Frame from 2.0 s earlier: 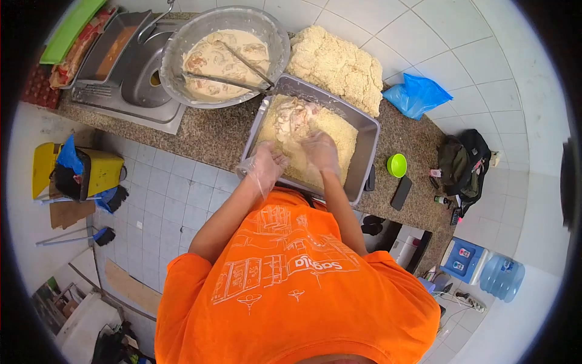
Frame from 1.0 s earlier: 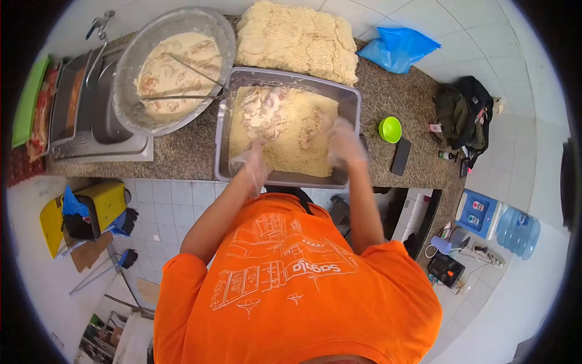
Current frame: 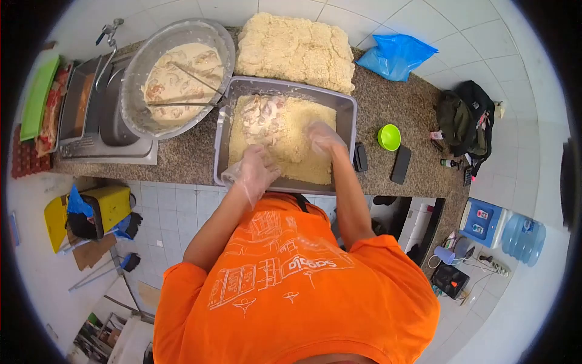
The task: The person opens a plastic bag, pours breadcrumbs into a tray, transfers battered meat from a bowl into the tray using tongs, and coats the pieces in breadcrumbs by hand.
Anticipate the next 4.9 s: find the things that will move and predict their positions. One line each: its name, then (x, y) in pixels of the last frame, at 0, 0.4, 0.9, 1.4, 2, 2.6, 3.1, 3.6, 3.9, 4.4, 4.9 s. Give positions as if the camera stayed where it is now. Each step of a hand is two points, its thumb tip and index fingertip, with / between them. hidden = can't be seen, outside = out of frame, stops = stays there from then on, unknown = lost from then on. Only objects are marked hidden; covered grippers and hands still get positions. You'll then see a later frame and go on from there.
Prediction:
battered meat piece: (317, 132) (319, 132) (313, 133) (318, 127) (318, 127) (318, 128) (311, 134) (308, 82) (312, 124) (309, 128) (315, 127)
left hand: (260, 141)/(270, 149) (256, 151)/(266, 157) (263, 147)/(266, 153) (308, 144)/(325, 146) (250, 148)/(257, 153) unknown
right hand: (308, 125)/(309, 128) (313, 132)/(317, 126) (316, 139)/(320, 131) (314, 148)/(311, 151) (309, 121)/(310, 125) (314, 131)/(320, 129) (317, 128)/(323, 115) (315, 62)/(318, 63) (312, 109)/(313, 106) (313, 150)/(316, 149) (330, 131)/(332, 131)

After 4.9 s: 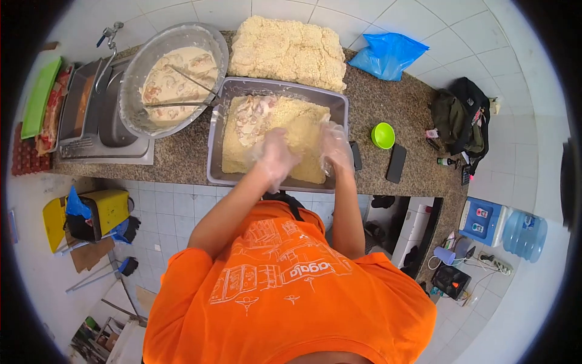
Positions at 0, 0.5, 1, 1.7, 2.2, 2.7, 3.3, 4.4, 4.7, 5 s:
battered meat piece: (307, 125) (314, 123) (311, 122) (299, 56) (290, 49) (290, 50) (290, 50) hidden hidden hidden
battered meat piece: hidden hidden hidden hidden (250, 135) (250, 135) (295, 142) (305, 133) stops
left hand: (285, 124)/(303, 125) (235, 153)/(247, 156) (231, 151)/(246, 152) (229, 150)/(243, 149) (226, 151)/(241, 149) (231, 150)/(243, 151) (228, 150)/(240, 150) (300, 146)/(315, 148) (264, 138)/(280, 136) (246, 150)/(255, 156)
right hand: (321, 128)/(323, 129) (318, 107)/(316, 111) (310, 127)/(318, 119) (302, 42)/(301, 41) (285, 52)/(283, 42) (278, 157)/(284, 158) (292, 142)/(302, 143) (306, 160)/(306, 163) (295, 148)/(298, 149) (303, 138)/(304, 138)

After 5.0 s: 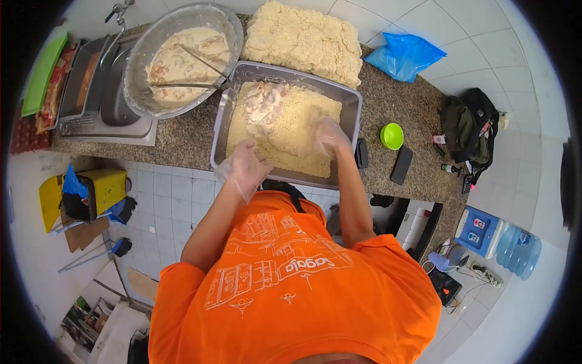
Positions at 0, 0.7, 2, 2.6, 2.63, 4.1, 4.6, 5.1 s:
battered meat piece: (318, 127) (321, 131) (318, 121) hidden hidden (328, 97) (318, 37) (319, 44)
left hand: (254, 138)/(262, 144) (255, 137)/(264, 141) (254, 139)/(264, 142) (314, 125)/(331, 128) (312, 122)/(329, 124) (244, 139)/(260, 141) (236, 137)/(252, 137) (232, 137)/(246, 139)
right hand: (312, 130)/(313, 131) (316, 137)/(320, 127) (317, 128)/(315, 131) (334, 143)/(333, 142) (333, 140)/(333, 138) (332, 94)/(336, 78) (315, 34)/(327, 24) (301, 108)/(305, 92)

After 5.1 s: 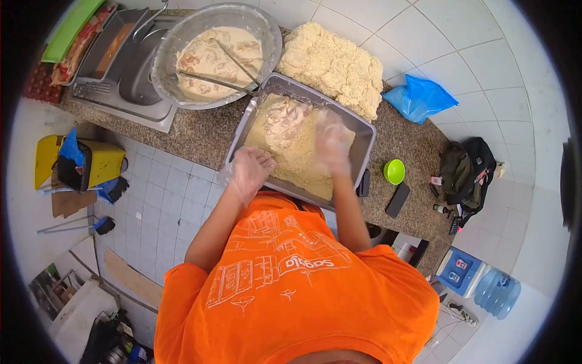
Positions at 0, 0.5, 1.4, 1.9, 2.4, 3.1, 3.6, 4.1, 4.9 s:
battered meat piece: (279, 138) (279, 138) (279, 138) (299, 147) (321, 156) (313, 157) (313, 158) (310, 153) (315, 155)
left hand: (252, 143)/(263, 148) (254, 143)/(266, 147) (285, 146)/(293, 146) (299, 139)/(314, 145) (263, 144)/(269, 152) stops
right hand: (321, 131)/(327, 116) (292, 150)/(290, 155) (327, 160)/(331, 159) (333, 146)/(333, 149) (318, 160)/(320, 155) (323, 156)/(322, 152) (318, 156)/(320, 155) (309, 161)/(312, 156) (326, 150)/(327, 144)

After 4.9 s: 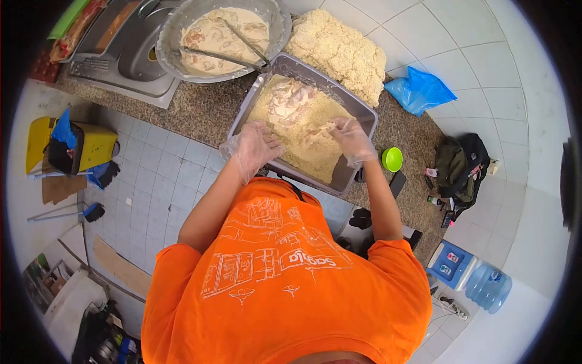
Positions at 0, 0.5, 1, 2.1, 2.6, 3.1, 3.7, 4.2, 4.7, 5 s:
battered meat piece: (320, 135) (326, 125) (309, 136) hidden (329, 133) (329, 131) hidden hidden hidden hidden
left hand: (263, 120)/(271, 129) (262, 118)/(270, 128) (268, 117)/(272, 126) (293, 122)/(307, 121) (270, 124)/(275, 131) (278, 124)/(279, 130) (322, 126)/(333, 132) (275, 125)/(280, 133) (374, 130)/(370, 122) (400, 132)/(396, 124)
right hand: (332, 129)/(332, 124) (333, 123)/(331, 115) (330, 120)/(340, 123) (325, 134)/(326, 131) (322, 133)/(326, 131) (333, 133)/(340, 133) (342, 140)/(337, 144) (335, 134)/(334, 133) (353, 129)/(356, 128) (357, 132)/(359, 131)

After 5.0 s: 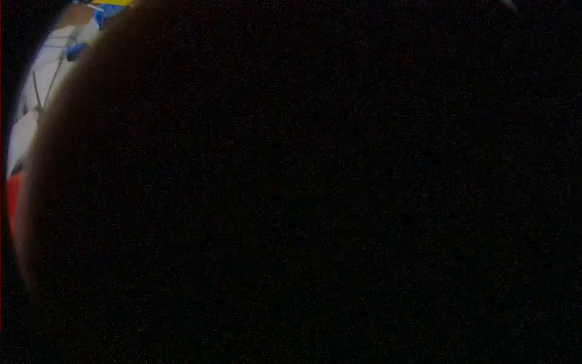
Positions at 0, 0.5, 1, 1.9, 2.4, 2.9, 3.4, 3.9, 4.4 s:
battered meat piece: hidden hidden (394, 127) (385, 145) (424, 150) (440, 125) (437, 114) (444, 122) (444, 122)
left hand: (446, 201)/(444, 189) (435, 223)/(434, 212) (371, 140)/(374, 136) (353, 92)/(352, 98) (352, 91)/(352, 97) (350, 88)/(351, 92) (350, 88)/(351, 93) (350, 71)/(351, 78) (348, 72)/(352, 76)
right hand: (389, 150)/(390, 150) (383, 153)/(385, 153) (373, 135)/(373, 135) (381, 144)/(386, 145) (431, 153)/(432, 142) (449, 127)/(450, 127) (447, 105)/(456, 108) (377, 119)/(386, 114) (386, 83)/(385, 85)

